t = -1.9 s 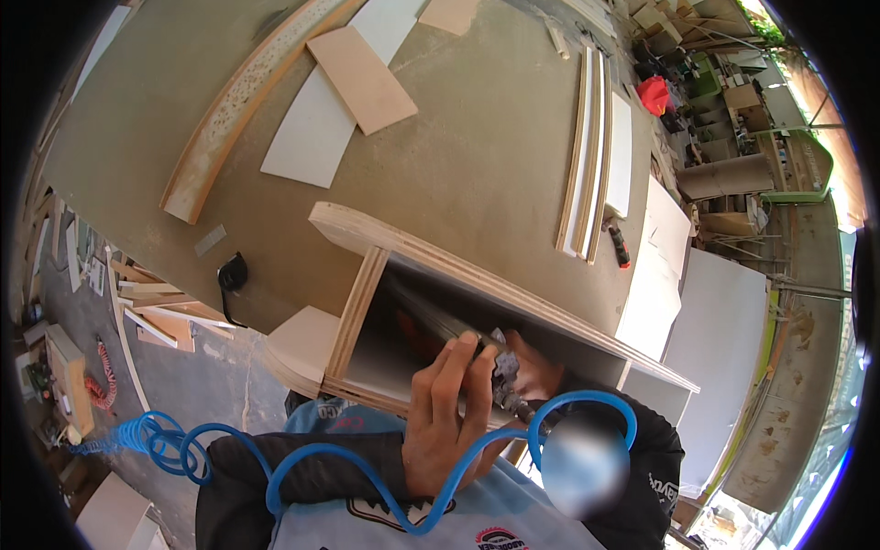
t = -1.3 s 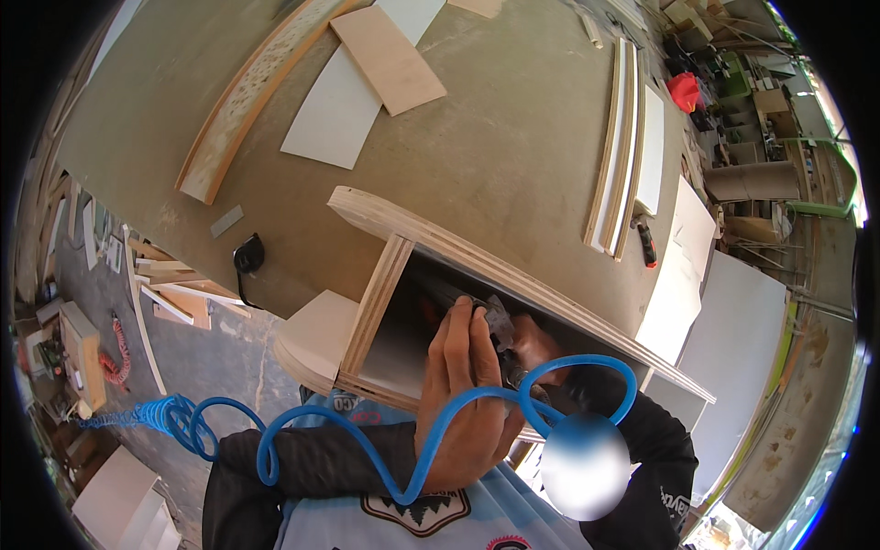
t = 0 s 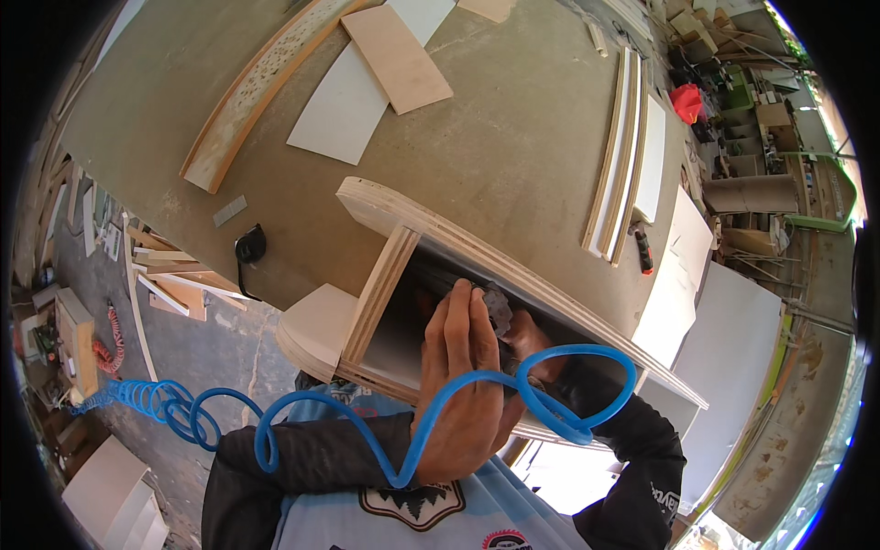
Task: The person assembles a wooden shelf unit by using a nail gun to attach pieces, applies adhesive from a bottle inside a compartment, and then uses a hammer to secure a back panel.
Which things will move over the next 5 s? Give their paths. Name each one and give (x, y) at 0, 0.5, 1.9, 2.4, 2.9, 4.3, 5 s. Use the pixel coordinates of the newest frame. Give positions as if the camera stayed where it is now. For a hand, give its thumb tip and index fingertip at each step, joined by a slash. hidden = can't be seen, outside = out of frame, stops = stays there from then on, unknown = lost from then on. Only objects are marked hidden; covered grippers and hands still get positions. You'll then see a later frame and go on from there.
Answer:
orange pneumatic nail gun: (488, 308) (486, 303) (470, 297) (471, 290) (477, 284) (447, 317) (433, 320)
left hand: (532, 388)/(475, 297) (533, 385)/(470, 292) (520, 377)/(448, 279) (511, 371)/(454, 285) (519, 366)/(456, 277) (493, 368)/(441, 287) (479, 374)/(428, 293)
right hand: (480, 377)/(471, 339) (475, 373)/(471, 341) (474, 372)/(468, 342) (495, 408)/(468, 345) (476, 411)/(469, 327) (451, 394)/(439, 297) (434, 373)/(424, 325)

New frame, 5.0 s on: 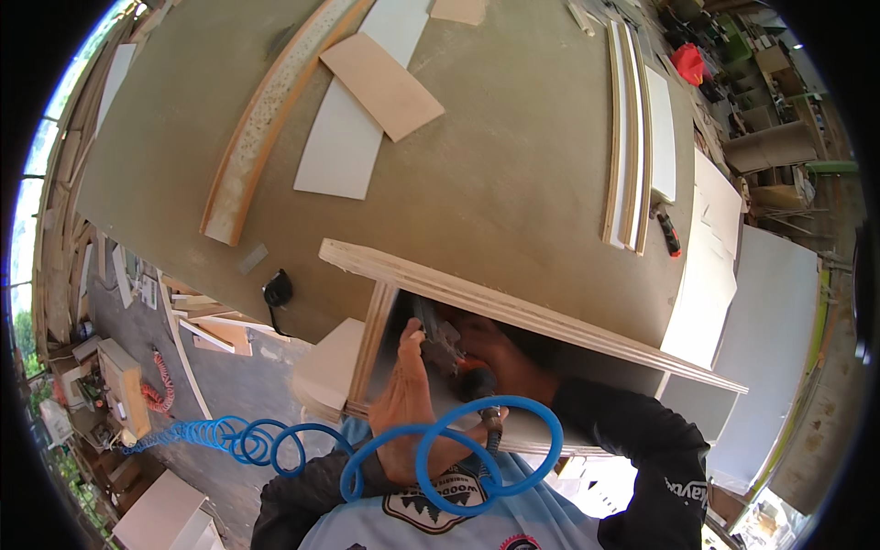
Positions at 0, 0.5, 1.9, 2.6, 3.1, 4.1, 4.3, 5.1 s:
orange pneumatic nail gun: (447, 346) (450, 351) (453, 371) (457, 378) (507, 436) (152, 316) (168, 267) (169, 208)
left hand: (487, 399)/(429, 329) (478, 396)/(425, 327) (450, 379)/(399, 310) (456, 412)/(410, 346) outside/(387, 452) (126, 361)/(130, 334) (136, 301)/(140, 286) (150, 228)/(159, 225)
right hand: (460, 393)/(446, 348) (465, 409)/(446, 347) (480, 422)/(465, 386) (488, 414)/(494, 397) (505, 475)/(518, 447) (434, 466)/(434, 463) (520, 401)/(525, 404) (521, 381)/(522, 392)

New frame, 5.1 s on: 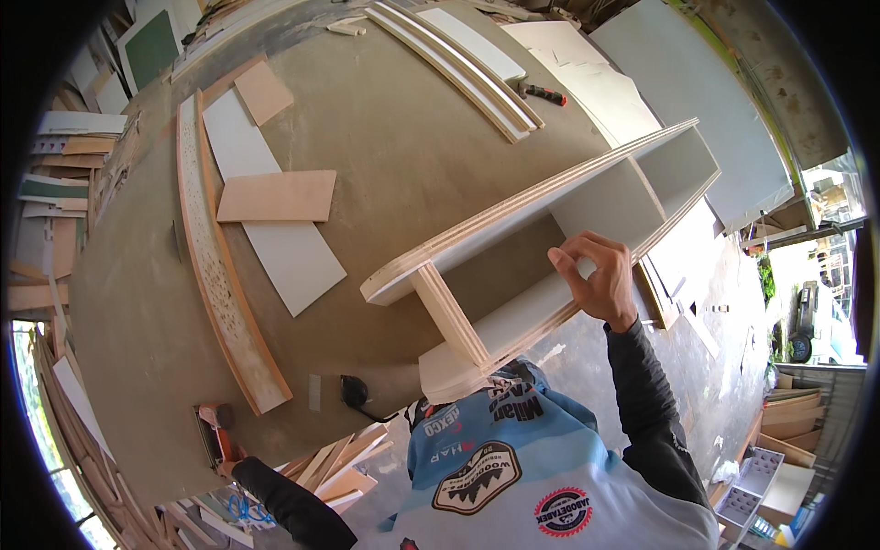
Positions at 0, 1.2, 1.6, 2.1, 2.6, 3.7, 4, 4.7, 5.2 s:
claw hammer with red and black handle: (542, 94) (542, 94) (542, 94) (534, 98) (537, 84) (467, 291) (463, 302) stops
left hand: (214, 462)/(219, 454) (447, 361)/(430, 358) (443, 365)/(430, 360) (438, 372)/(431, 367) (447, 369)/(438, 368) (437, 369)/(430, 357) (438, 373)/(431, 361) stops
right hand: (557, 256)/(566, 263) (413, 296)/(413, 304) (517, 309)/(527, 320) (549, 107)/(546, 95) (551, 90)/(547, 81) (500, 292)/(494, 283) (484, 296)/(478, 288) (488, 295)/(480, 286) (492, 296)/(478, 288)

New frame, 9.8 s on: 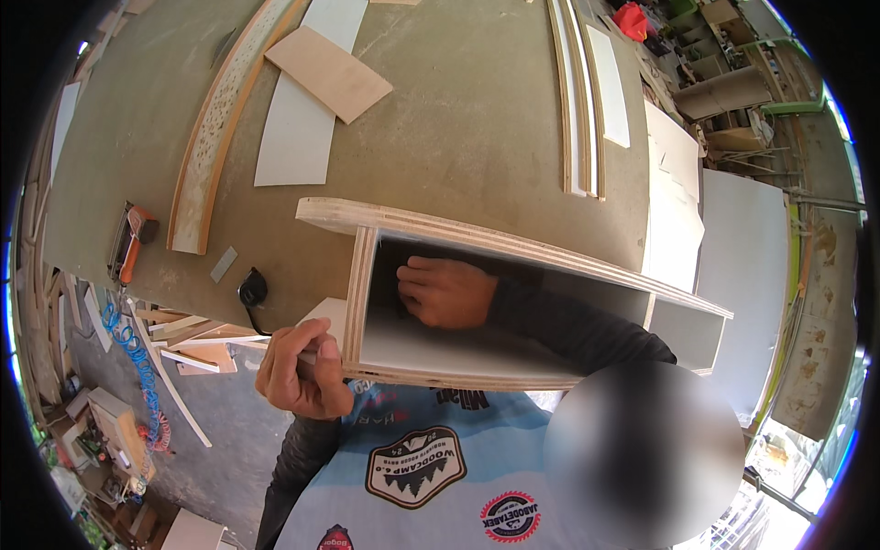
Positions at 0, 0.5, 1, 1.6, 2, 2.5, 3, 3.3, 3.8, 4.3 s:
claw hammer with red and black handle: (400, 291) (396, 288) (396, 281) (393, 278) (395, 283) (395, 276) (393, 282) (403, 304) (416, 298) (433, 291)
left hand: (322, 348)/(315, 321) (323, 346)/(317, 319) (320, 343)/(315, 318) (320, 340)/(318, 316) (323, 342)/(320, 316) (323, 341)/(320, 316) (324, 342)/(322, 320) (323, 357)/(324, 337) (309, 365)/(313, 349) (306, 339)/(311, 321)
right hand: (426, 308)/(416, 293) (421, 308)/(410, 289) (422, 304)/(410, 289) (418, 302)/(412, 290) (421, 302)/(412, 289) (419, 301)/(413, 288) (423, 303)/(410, 289) (437, 326)/(426, 308) (463, 333)/(462, 312) (460, 328)/(461, 308)

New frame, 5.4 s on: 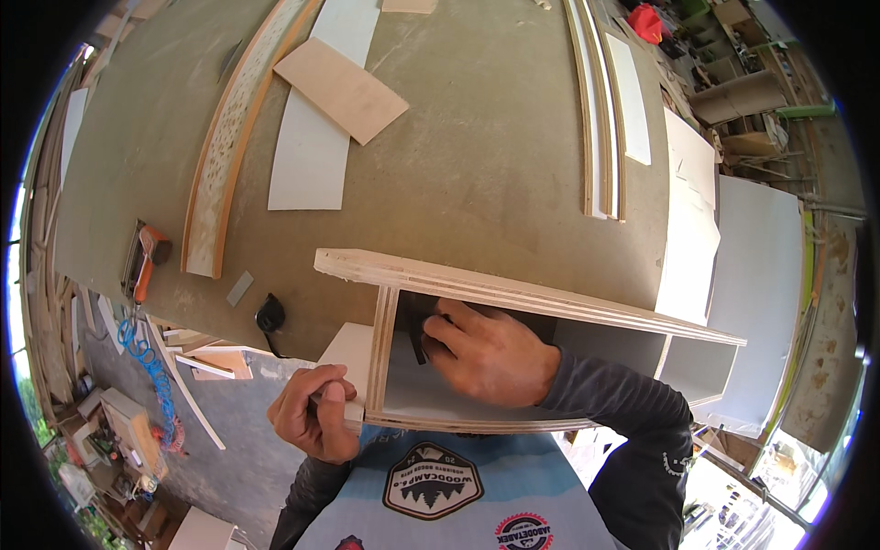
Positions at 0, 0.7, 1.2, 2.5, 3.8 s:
claw hammer with red and black handle: (424, 330) (422, 333) (445, 316) (430, 320) (430, 323)
left hand: (330, 386)/(334, 366) (330, 387)/(333, 364) (329, 372)/(338, 361) (342, 371)/(345, 362) (341, 371)/(345, 369)
right hand: (457, 368)/(443, 344) (456, 368)/(458, 349) (490, 328)/(476, 321) (461, 305)/(439, 302) (470, 315)/(446, 311)

